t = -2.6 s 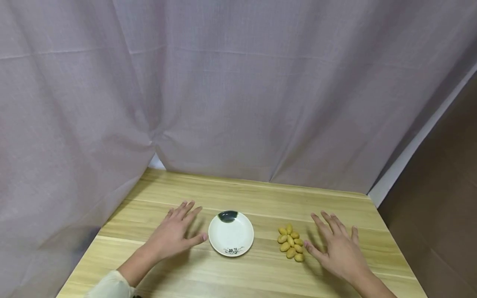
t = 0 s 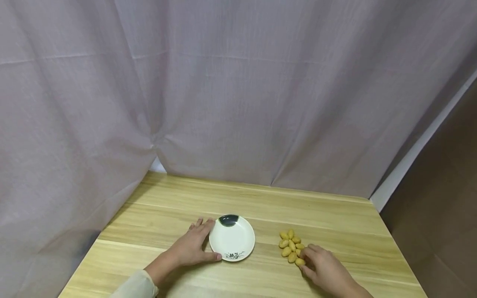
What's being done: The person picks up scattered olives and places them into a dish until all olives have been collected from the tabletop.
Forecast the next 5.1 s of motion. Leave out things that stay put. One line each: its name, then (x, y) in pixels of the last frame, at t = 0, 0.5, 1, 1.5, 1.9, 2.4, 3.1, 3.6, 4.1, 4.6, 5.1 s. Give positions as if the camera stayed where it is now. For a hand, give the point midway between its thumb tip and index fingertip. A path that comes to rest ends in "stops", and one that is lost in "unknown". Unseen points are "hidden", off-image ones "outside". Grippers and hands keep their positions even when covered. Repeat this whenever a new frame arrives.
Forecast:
yellow olive: (300, 262) (299, 255) (290, 249) (280, 246) (271, 243) (258, 239) (248, 239) (240, 239) stops
right hand: (306, 264) (306, 256) (298, 251) (286, 246) (277, 243) (264, 238) (255, 239) (248, 238) (245, 242) (247, 241) (257, 237)

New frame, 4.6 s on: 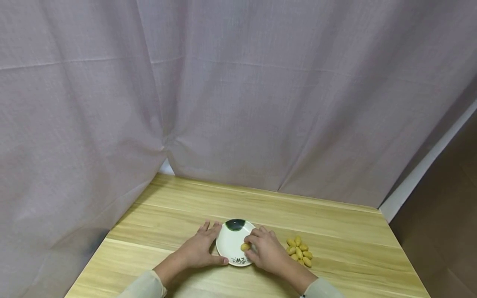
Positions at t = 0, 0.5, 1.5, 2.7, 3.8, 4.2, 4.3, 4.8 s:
yellow olive: (291, 251) hidden hidden (289, 251) (286, 247) (279, 243) (277, 243) (266, 240)
right hand: (253, 246) (263, 242) (287, 243) (295, 249) (291, 245) (284, 243) (282, 242) (272, 240)

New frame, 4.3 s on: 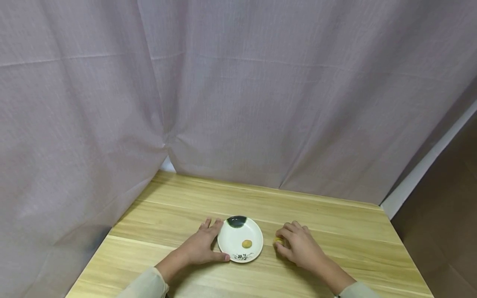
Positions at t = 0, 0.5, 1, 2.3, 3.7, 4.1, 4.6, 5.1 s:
yellow olive: (278, 240) (268, 237) (258, 235) (253, 237) stops
right hand: (283, 239) (273, 237) (265, 234) (260, 236) (289, 235) (293, 237) (297, 241) (296, 242)

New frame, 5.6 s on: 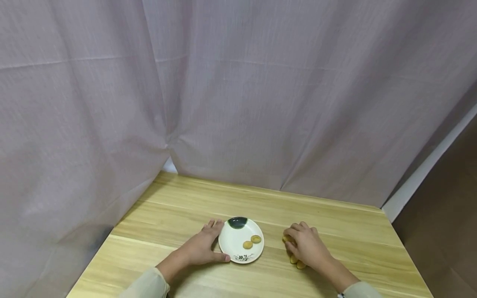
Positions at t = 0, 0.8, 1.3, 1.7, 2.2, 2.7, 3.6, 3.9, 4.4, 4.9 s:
yellow olive: (286, 238) (274, 235) (265, 235) (259, 234) (252, 237) (247, 236) stops
right hand: (293, 239) (279, 235) (271, 234) (265, 234) (258, 236) (254, 236) (254, 234) (252, 234) (251, 235) (256, 234)

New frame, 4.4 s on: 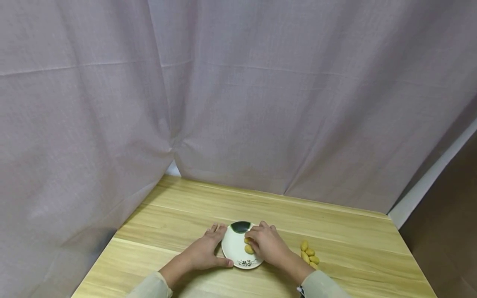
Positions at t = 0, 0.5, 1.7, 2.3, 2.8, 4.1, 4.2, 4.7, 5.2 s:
yellow olive: (310, 252) (310, 252) (310, 252) (310, 252) (310, 252) (308, 251) (307, 251) (307, 251) (304, 245)
right hand: (255, 240) (259, 239) (283, 240) (297, 242) (307, 245) (312, 251) (312, 251) (312, 251) (309, 245)

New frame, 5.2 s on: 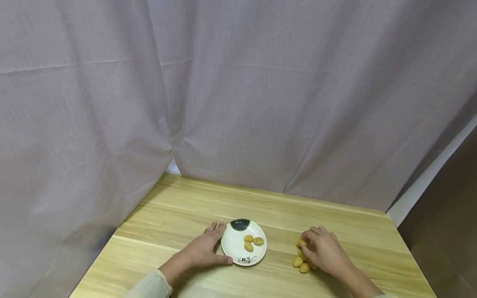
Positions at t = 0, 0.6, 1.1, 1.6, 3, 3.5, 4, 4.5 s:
yellow olive: (303, 243) (290, 239) (282, 237) (273, 237) (258, 251) stops
right hand: (308, 243) (295, 238) (287, 237) (278, 238) (264, 250) (265, 249) (273, 247) (285, 247)

